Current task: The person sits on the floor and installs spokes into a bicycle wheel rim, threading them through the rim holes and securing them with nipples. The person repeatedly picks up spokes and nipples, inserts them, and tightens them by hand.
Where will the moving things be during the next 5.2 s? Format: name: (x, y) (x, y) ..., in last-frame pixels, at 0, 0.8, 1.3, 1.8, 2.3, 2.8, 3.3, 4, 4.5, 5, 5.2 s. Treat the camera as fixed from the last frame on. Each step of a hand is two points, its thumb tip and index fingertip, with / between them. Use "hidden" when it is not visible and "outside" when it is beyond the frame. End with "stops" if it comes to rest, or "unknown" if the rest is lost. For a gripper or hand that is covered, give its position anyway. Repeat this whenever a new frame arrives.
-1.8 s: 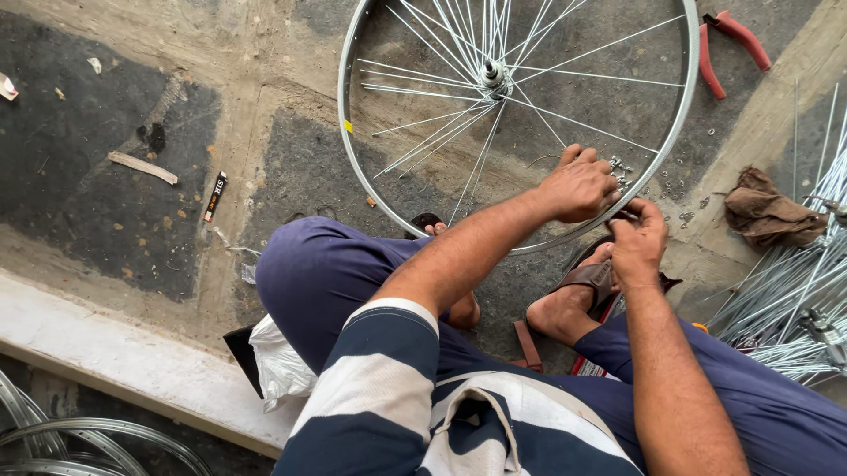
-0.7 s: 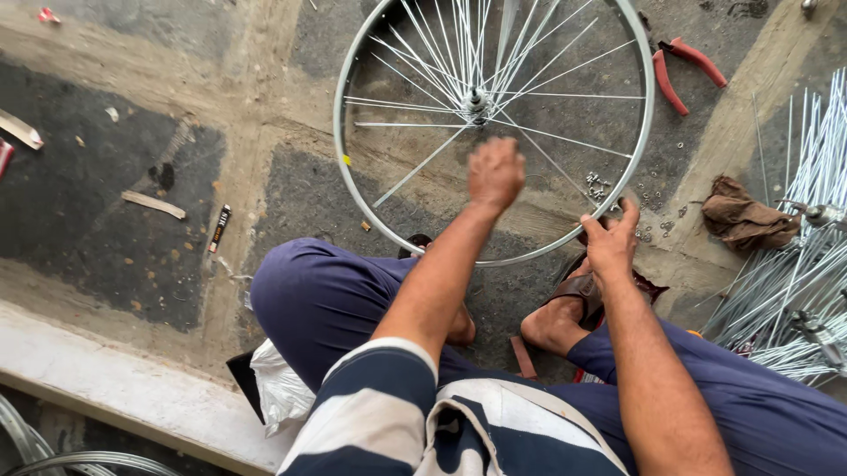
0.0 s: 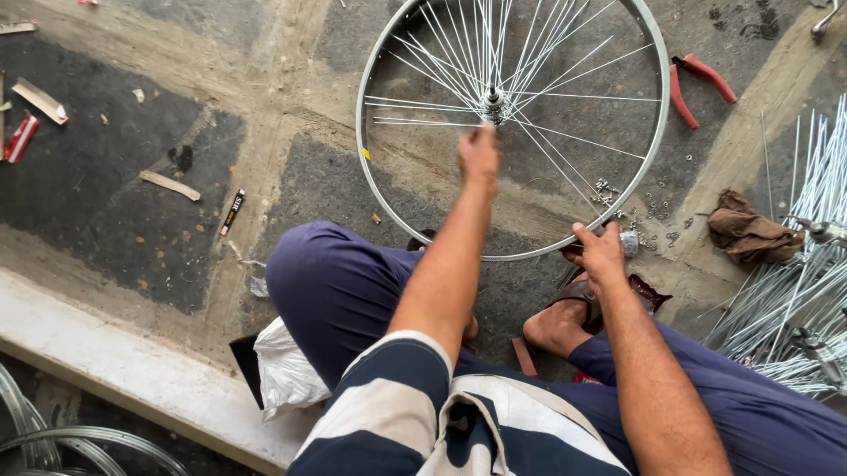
bicycle wheel with silver rim and spokes: (511, 108) (500, 128) (497, 132) (496, 138) (505, 156) stops
left hand: (491, 123)/(485, 129) (442, 130)/(446, 130) (487, 199)/(492, 205) (529, 221)/(530, 222) (560, 253)/(546, 246) (563, 259)/(554, 263) (578, 261)/(572, 267) (580, 258)/(576, 263) (584, 255)/(578, 259) stops
right hand: (576, 225)/(589, 223) (595, 214)/(596, 220) (588, 218)/(591, 218) (573, 224)/(585, 215) (596, 243)/(599, 246) (601, 243)/(608, 245) (660, 285)/(666, 279) (657, 265)/(660, 259) (642, 220)/(632, 222) (619, 227)/(622, 229) (633, 217)/(625, 215)

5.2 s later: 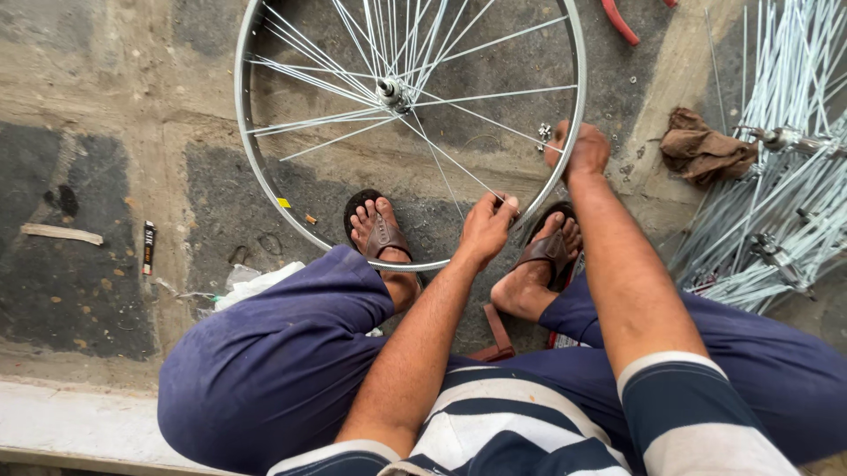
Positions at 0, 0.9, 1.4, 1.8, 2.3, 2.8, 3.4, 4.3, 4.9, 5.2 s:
left hand: (513, 199)/(510, 203) (550, 181)/(547, 182) (556, 183)/(555, 185) (555, 185)/(553, 190) (545, 188)/(543, 191) (533, 186)/(515, 185) (541, 188)/(540, 172) (549, 191)/(549, 181) stops
right hand: (566, 135)/(558, 133) (565, 242)/(567, 230) (562, 212)/(579, 199) (558, 214)/(576, 205) (558, 213)/(573, 205) (550, 207)/(552, 197) (554, 187)/(561, 175) (558, 190)/(565, 182) stops

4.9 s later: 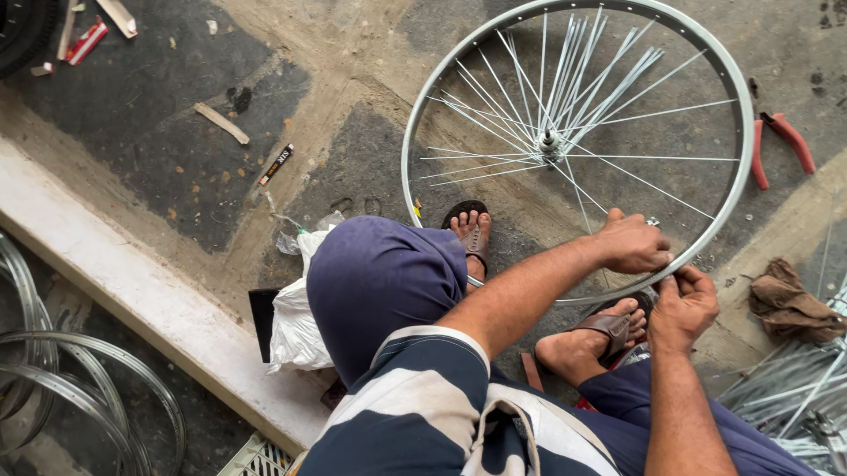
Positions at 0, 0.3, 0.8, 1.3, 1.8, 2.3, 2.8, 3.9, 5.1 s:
bicycle wheel with silver rim and spokes: (576, 149) (575, 149) (572, 149) (573, 134) (579, 160) (572, 150) (578, 149) (558, 167) (550, 161)
left hand: (664, 259)/(656, 261) (665, 261)/(658, 261) (661, 262)/(657, 258) (627, 49)/(646, 41) (448, 57)/(443, 61) (446, 54)/(440, 42) (440, 54)/(438, 42) (623, 252)/(631, 244) (615, 258)/(602, 256)
right hand: (665, 269)/(675, 265) (662, 271)/(671, 267) (658, 274)/(665, 263) (656, 249)/(655, 247) (641, 272)/(647, 275) (633, 263)/(644, 268) (631, 265)/(644, 269) (633, 288)/(636, 279) (612, 285)/(631, 265)

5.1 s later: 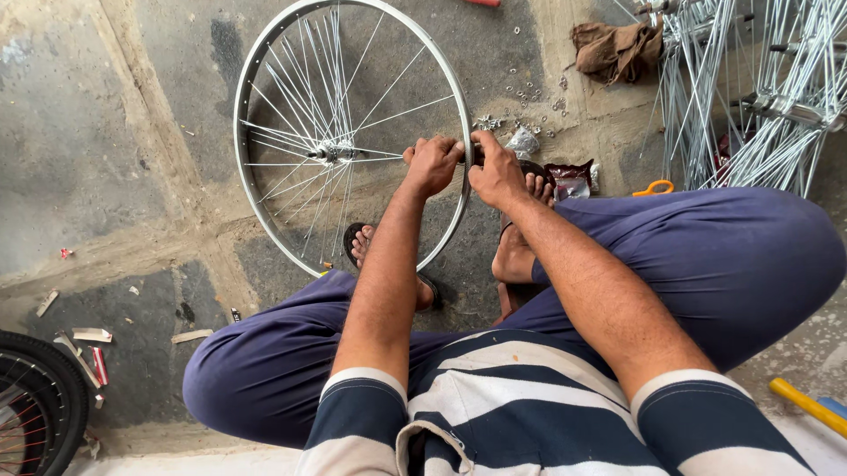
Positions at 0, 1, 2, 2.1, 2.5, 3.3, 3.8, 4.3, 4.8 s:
bicycle wheel with silver rim and spokes: (352, 145) (298, 137) stops
left hand: (462, 147)/(461, 152) (360, 194)/(349, 174) (362, 203)/(349, 175) (362, 204)/(348, 177) (361, 207)/(348, 182) (357, 214)/(342, 191) (346, 203)/(331, 183) (343, 158)/(334, 128) (360, 137)/(360, 129)
right hand: (480, 170)/(476, 137) (547, 111)/(540, 110) (539, 110)/(534, 119) (538, 110)/(534, 120) (539, 107)/(543, 118) (538, 108)/(537, 106) (507, 89)/(512, 87) (368, 113)/(364, 115) (394, 120)/(391, 117)

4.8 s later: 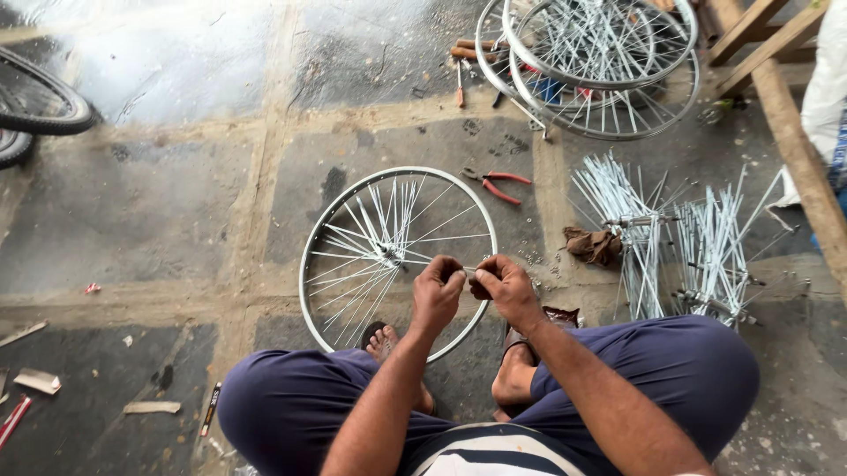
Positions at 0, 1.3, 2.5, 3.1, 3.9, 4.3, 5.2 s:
bicycle wheel with silver rim and spokes: (398, 267) (406, 276) (409, 284) (408, 282) (401, 268) stops
left hand: (461, 273)/(461, 270) (487, 295)/(477, 293) (510, 298)/(512, 306) (508, 298)/(509, 309) (496, 300)/(484, 294) (494, 300)/(481, 297) (489, 301)/(479, 297)
right hand: (479, 275)/(476, 273) (510, 316)/(513, 313) (502, 310)/(507, 299) (503, 307)/(511, 298) (502, 308)/(502, 302) (500, 310)/(500, 303) (497, 315)/(503, 302)

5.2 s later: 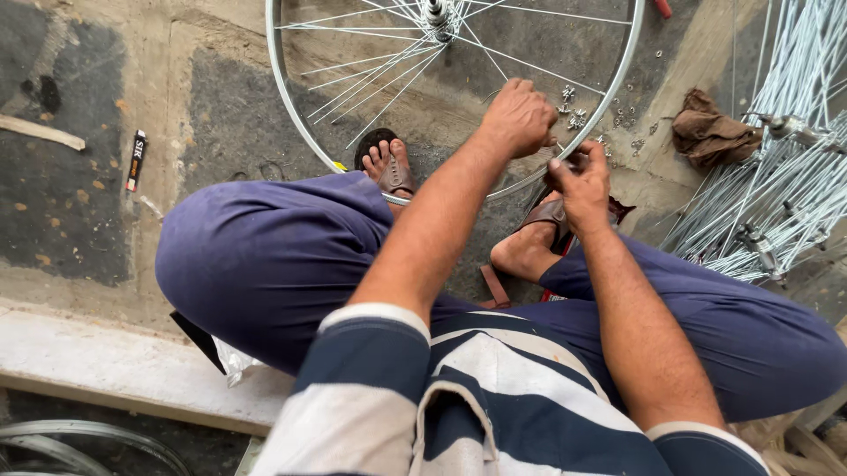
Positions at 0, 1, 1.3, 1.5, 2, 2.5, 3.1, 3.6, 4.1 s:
bicycle wheel with silver rim and spokes: (454, 26) (447, 21) (449, 18) (445, 34) (473, 37) (488, 38) (482, 36) (480, 42) (461, 54)
left hand: (558, 141)/(542, 126) (558, 140)/(554, 141) (560, 139)/(556, 140) (566, 142)/(558, 138) outside outside outside outside outside
right hand: (556, 162)/(571, 148) (552, 154)/(569, 141) (543, 164)/(566, 140) (548, 164)/(572, 139) (552, 168)/(578, 148) (555, 173)/(580, 164) (548, 176)/(574, 164) (546, 177)/(571, 168) (542, 183)/(566, 172)

